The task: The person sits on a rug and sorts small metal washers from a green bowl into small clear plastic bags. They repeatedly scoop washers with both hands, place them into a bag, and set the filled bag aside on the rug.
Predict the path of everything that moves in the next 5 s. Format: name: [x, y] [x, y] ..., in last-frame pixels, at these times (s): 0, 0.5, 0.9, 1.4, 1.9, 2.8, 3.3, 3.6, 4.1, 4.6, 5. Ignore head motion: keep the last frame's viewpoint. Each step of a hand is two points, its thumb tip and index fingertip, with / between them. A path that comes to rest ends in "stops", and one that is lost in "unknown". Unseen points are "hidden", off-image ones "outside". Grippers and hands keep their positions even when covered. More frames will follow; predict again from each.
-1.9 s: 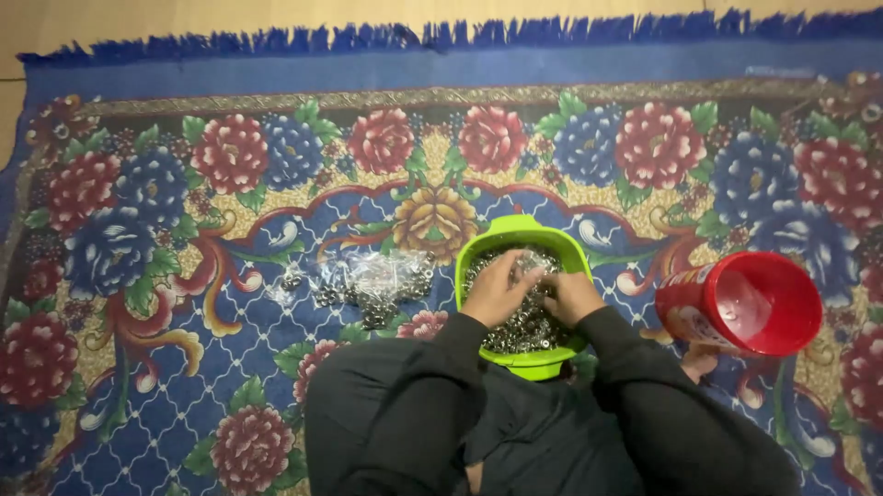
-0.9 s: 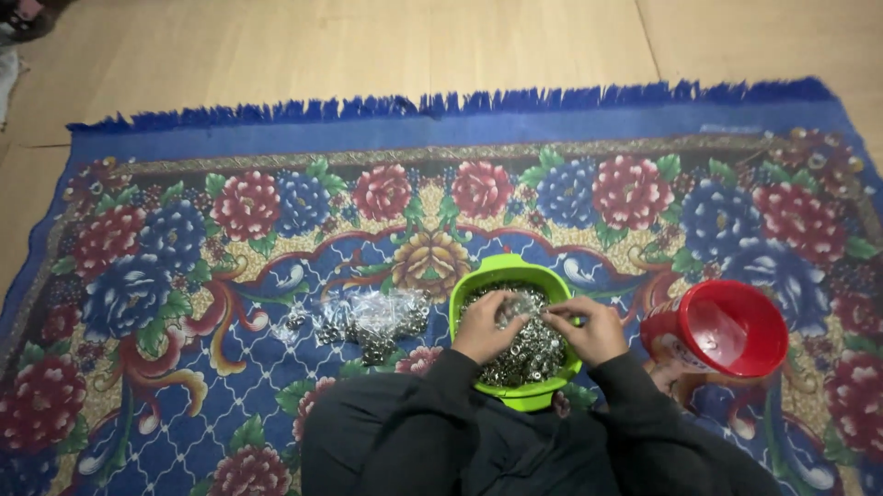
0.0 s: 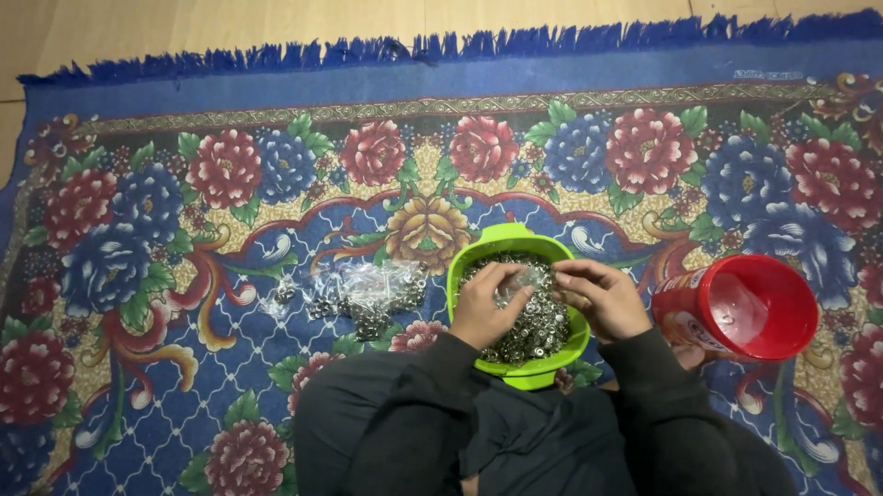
small clear plastic bag: [528, 282] [528, 291] [530, 298] stops
left hand: [530, 287]/[525, 272] [532, 297]/[531, 279] [534, 308]/[537, 284] [535, 312]/[537, 284] [536, 311]/[538, 285] [541, 307]/[541, 282] stops
right hand: [556, 277]/[557, 263] [552, 276]/[565, 255] [540, 285]/[543, 278] [544, 284]/[546, 271] [543, 291]/[544, 282] [553, 290]/[558, 272] [548, 291]/[552, 275] [550, 285]/[550, 276] [550, 295]/[548, 275] [550, 288]/[554, 277] [562, 280]/[568, 267]

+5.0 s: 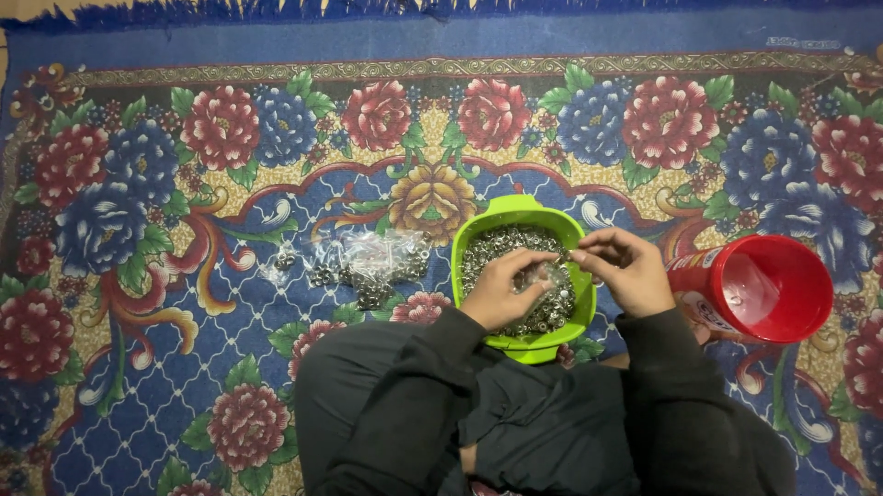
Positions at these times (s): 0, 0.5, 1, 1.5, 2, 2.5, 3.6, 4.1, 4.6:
small clear plastic bag: [539, 274] [539, 274] [543, 281] [546, 283] [542, 276] [543, 268] [542, 265] [538, 262] [521, 251]
left hand: [546, 285]/[556, 259] [546, 289]/[557, 256] [544, 272]/[555, 254] [540, 261]/[548, 252] [527, 250]/[543, 251] [544, 262]/[552, 252] [524, 288]/[544, 243] [538, 274]/[539, 236] [532, 264]/[524, 231]
right hand: [574, 256]/[581, 243] [554, 268]/[558, 252] [561, 265]/[562, 252] [563, 269]/[562, 256] [562, 255]/[565, 250] [556, 262]/[558, 257] [568, 255]/[564, 258] [565, 254]/[559, 251] [533, 306]/[525, 279]

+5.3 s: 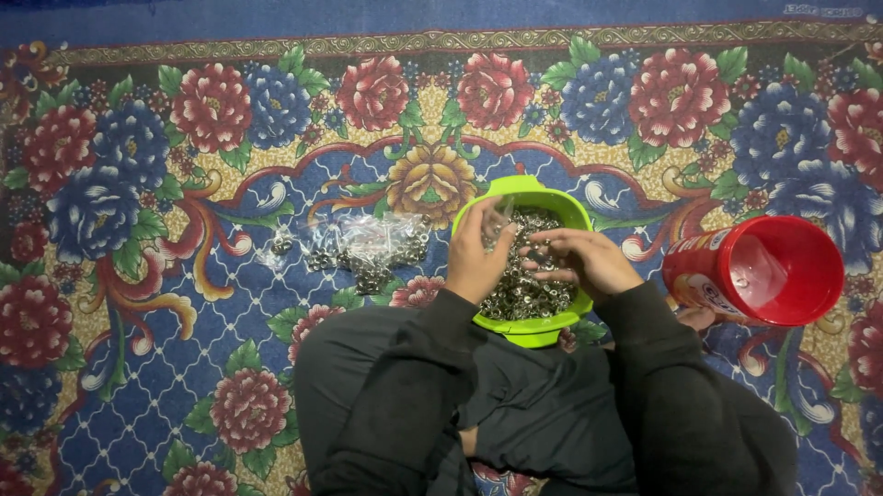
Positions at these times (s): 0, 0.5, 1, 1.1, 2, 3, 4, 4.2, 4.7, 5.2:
left hand: [508, 226]/[499, 200] [508, 225]/[501, 202] [510, 227]/[502, 203] [511, 228]/[503, 203] [519, 233]/[514, 210] [504, 225]/[497, 200] [509, 227]/[502, 205] [508, 227]/[501, 204] [510, 230]/[506, 209] [522, 232]/[516, 213]
right hand: [550, 245]/[525, 236] [534, 274]/[529, 239] [519, 279]/[516, 274] [523, 273]/[518, 261] [549, 233]/[552, 218] [522, 258]/[512, 239] [532, 248]/[526, 241] [524, 265]/[516, 247] [519, 268]/[515, 258] [549, 233]/[550, 224]

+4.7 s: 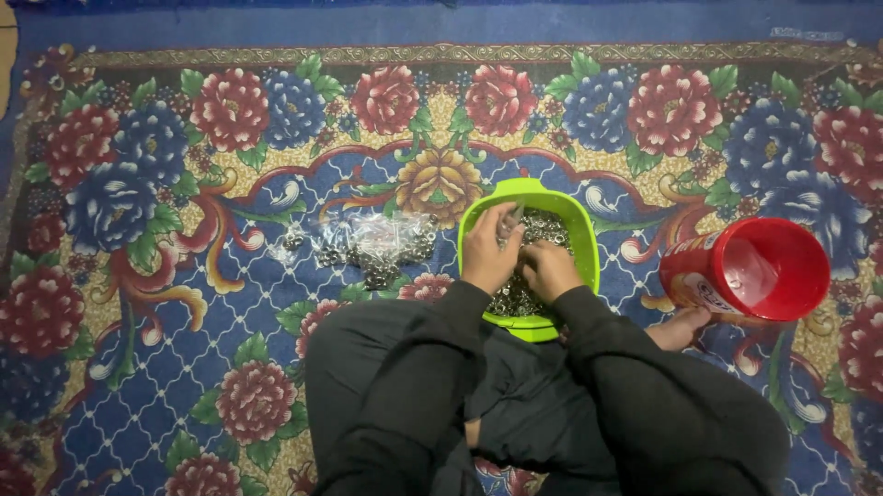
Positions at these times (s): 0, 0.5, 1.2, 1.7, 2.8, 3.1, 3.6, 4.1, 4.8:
small clear plastic bag: [510, 225] [521, 222] [532, 237] [536, 277] [536, 279] [549, 274] [564, 256] [557, 256] [540, 275]
left hand: [517, 227]/[514, 207] [528, 230]/[523, 212] [538, 245]/[538, 223] [535, 289]/[543, 262] [534, 288]/[542, 262] [543, 300]/[542, 261] [523, 268]/[521, 246] [538, 285]/[521, 245] [551, 292]/[544, 248]
right hand: [524, 267]/[519, 258] [553, 232]/[554, 224] [568, 233]/[575, 219] [557, 261]/[562, 250] [554, 263]/[557, 247] [575, 261]/[578, 248] [598, 249]/[610, 237] [596, 247]/[606, 239] [558, 267]/[563, 258]

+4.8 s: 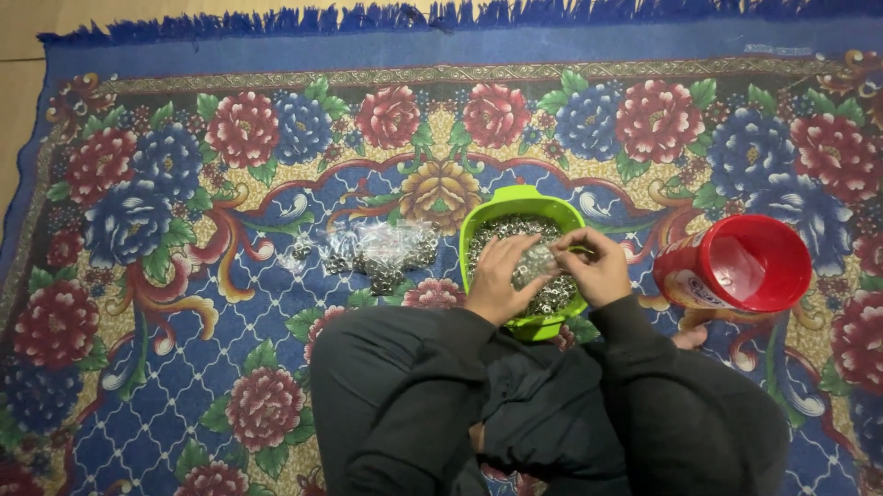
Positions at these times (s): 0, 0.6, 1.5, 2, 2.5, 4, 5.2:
small clear plastic bag: [537, 260] [490, 245] [486, 245] [487, 245] [489, 245] [499, 244] [502, 247]
left hand: [548, 276]/[540, 235] [508, 243]/[499, 229] [504, 239]/[498, 228] [505, 240]/[500, 228] [506, 241]/[500, 229] [510, 244]/[507, 230] [517, 246]/[512, 233]
right hand: [554, 253]/[558, 243] [533, 303]/[547, 267] [549, 263]/[532, 250] [547, 265]/[532, 244] [548, 255]/[531, 238] [538, 261]/[538, 237] [550, 238]/[542, 236]

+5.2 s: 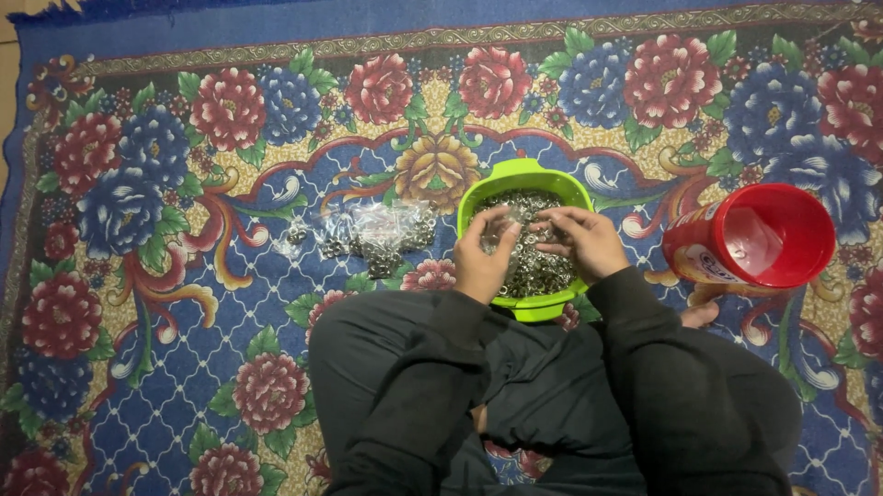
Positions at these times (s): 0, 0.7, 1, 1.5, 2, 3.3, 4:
small clear plastic bag: [499, 227] [500, 229] [500, 230] [489, 224] [489, 225] [649, 206] [625, 208]
left hand: [515, 225]/[510, 211] [513, 229]/[512, 217] [514, 229]/[511, 218] [499, 218]/[500, 211] [501, 221]/[499, 212] [518, 256]/[535, 241] [532, 229]/[541, 207]
right hand: [551, 215]/[542, 213] [537, 284]/[532, 252] [537, 276]/[532, 265] [533, 259]/[526, 237] [547, 243]/[538, 227] [644, 225]/[649, 207] [624, 229]/[630, 209]

